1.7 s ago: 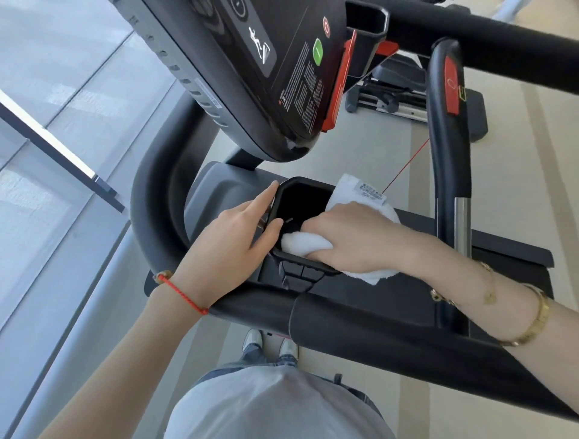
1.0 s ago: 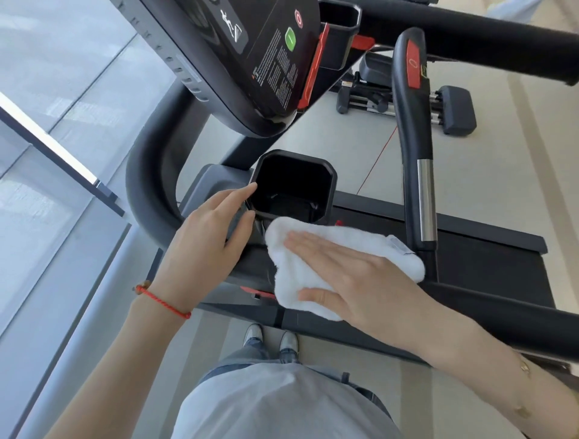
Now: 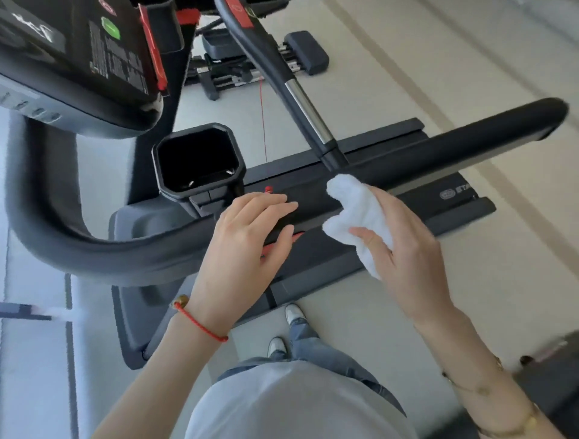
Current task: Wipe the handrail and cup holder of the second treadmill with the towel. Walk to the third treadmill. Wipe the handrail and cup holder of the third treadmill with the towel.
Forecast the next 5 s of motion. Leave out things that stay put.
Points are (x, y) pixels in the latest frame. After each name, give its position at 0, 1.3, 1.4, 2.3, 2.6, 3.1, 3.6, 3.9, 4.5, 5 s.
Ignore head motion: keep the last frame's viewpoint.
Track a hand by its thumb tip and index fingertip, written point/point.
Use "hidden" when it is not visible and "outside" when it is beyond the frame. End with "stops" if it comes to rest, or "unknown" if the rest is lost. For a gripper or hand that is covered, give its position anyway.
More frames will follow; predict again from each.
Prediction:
white towel: (356, 220) outside outside hidden outside outside outside outside outside outside
left hand: (285, 228)/(290, 208) outside outside outside outside outside outside outside outside outside
right hand: (360, 222)/(367, 191) outside outside unknown

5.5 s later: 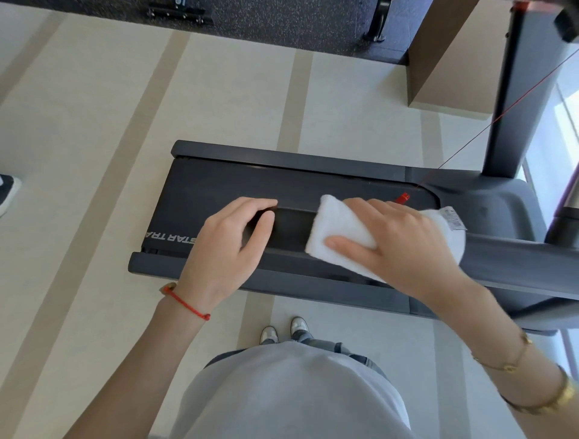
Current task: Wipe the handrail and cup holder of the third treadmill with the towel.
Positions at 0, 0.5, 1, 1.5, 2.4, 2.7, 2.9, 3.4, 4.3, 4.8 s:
white towel: (380, 235) (377, 234) (374, 237) (432, 247) (504, 256) (517, 257) (521, 256) (514, 256) (525, 260) (555, 260)
left hand: (269, 214)/(276, 201) (281, 220)/(277, 205) (307, 212)/(312, 208) (354, 216)/(353, 222) (375, 209)/(369, 220) (388, 207)/(378, 220) (387, 206)/(377, 224) (387, 207)/(383, 216) (390, 209)/(381, 224) (387, 209)/(378, 227)
right hand: (329, 238)/(344, 215) (330, 229)/(351, 223) (322, 231)/(338, 208) (387, 226)/(404, 225) (462, 241)/(476, 242) (483, 251)/(472, 242) (474, 243)/(489, 243) (473, 248)/(479, 240) (478, 255)/(483, 240) (505, 240)/(537, 256)

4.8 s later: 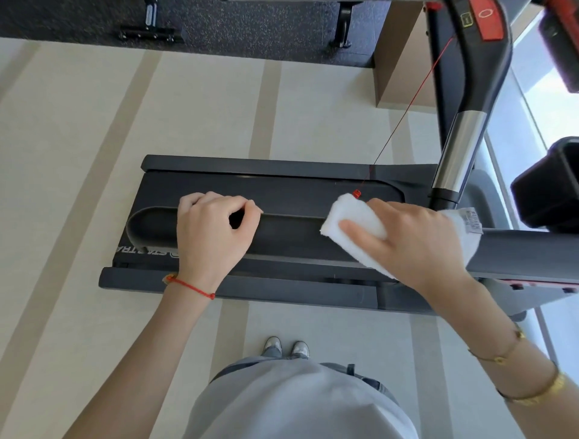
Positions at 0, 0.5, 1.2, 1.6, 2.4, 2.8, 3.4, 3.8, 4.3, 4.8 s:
white towel: (396, 234) (363, 237) (545, 255) outside (553, 252) (555, 252) (557, 254) outside outside outside
left hand: (249, 198)/(253, 217) (254, 200)/(250, 222) (427, 217)/(414, 231) (475, 214)/(458, 243) (460, 209)/(440, 237) (462, 210)/(443, 237) (469, 225)/(467, 232) (485, 217)/(466, 235) outside/(558, 136) (573, 170)/(551, 166)
right hand: (350, 218)/(388, 232) (320, 222)/(349, 227) (503, 236)/(519, 228) (548, 238)/(551, 235) (515, 247)/(521, 238) (513, 244)/(522, 239) (516, 258)/(511, 233) (566, 263)/(574, 228) outside outside

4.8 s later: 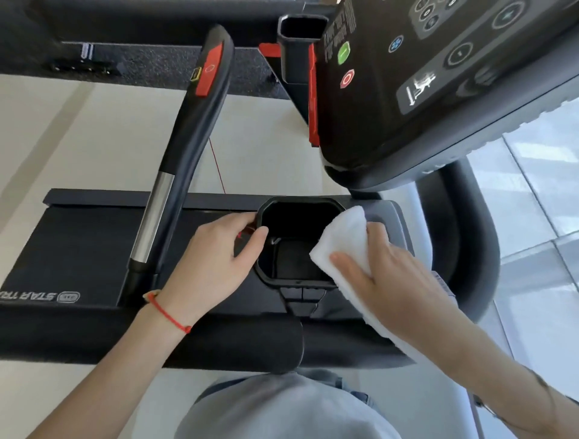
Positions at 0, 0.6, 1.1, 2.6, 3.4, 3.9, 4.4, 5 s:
white towel: (357, 262) (332, 232) (300, 210) (342, 238) (317, 263) (319, 263) (331, 260) (316, 263)
left hand: (265, 228)/(269, 221) (265, 224)/(270, 214) (265, 223)/(270, 228) (266, 222)/(262, 238) (255, 217)/(264, 227) (257, 220)/(265, 231) (254, 218)/(265, 226) (255, 219)/(261, 234)
right hand: (339, 250)/(368, 255) (319, 218)/(324, 181) (285, 212)/(277, 177) (327, 225)/(343, 201) (293, 304)/(295, 273) (303, 299)/(320, 276) (322, 291)/(316, 266) (293, 297)/(297, 265)

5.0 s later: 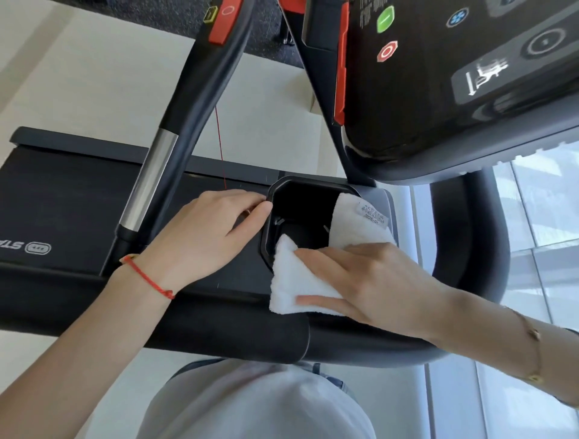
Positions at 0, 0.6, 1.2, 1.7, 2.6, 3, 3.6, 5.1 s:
white towel: (327, 258) (311, 203) (311, 192) (311, 195) (334, 277) (359, 244) (346, 236) (344, 228)
left hand: (267, 203)/(270, 218) (267, 208)/(247, 241) (266, 208)/(237, 238) (267, 209)/(239, 237) (267, 209)/(245, 242) (268, 207)/(251, 240) (267, 207)/(261, 235) (265, 207)/(268, 227)
right hand: (302, 292)/(306, 257) (300, 214)/(305, 158) (312, 198)/(321, 175) (320, 207)/(312, 166) (316, 295)/(320, 262) (357, 248)/(346, 207) (300, 249)/(297, 228) (314, 254)/(320, 261)

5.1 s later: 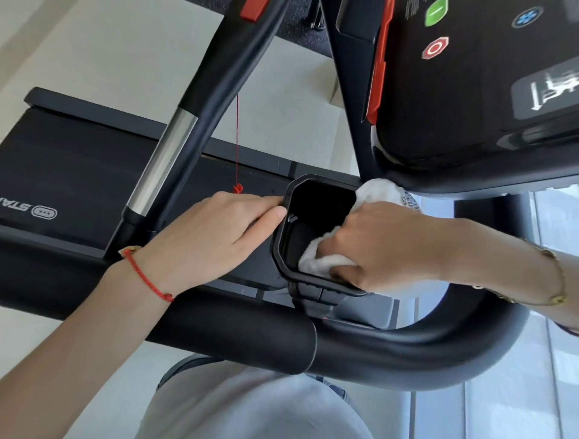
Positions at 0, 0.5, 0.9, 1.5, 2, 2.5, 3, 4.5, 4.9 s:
white towel: (364, 235) (355, 241) (370, 262) (325, 283) (315, 263) (327, 218) (350, 228) (292, 349) (248, 377)
left hand: (285, 205)/(284, 224) (283, 202)/(285, 220) (283, 203)/(289, 214) (274, 195)/(291, 207) (271, 183)/(287, 170) (264, 188)/(274, 151) (286, 234)/(300, 175) (192, 280)/(208, 245) (80, 383)/(87, 338)
right hand: (329, 259)/(333, 266) (301, 258)/(288, 240) (310, 257)/(319, 257) (307, 254)/(311, 262) (266, 243)/(298, 182) (292, 195)/(285, 149) (346, 235)/(356, 190) (268, 370)/(262, 319) (234, 389)/(211, 356)

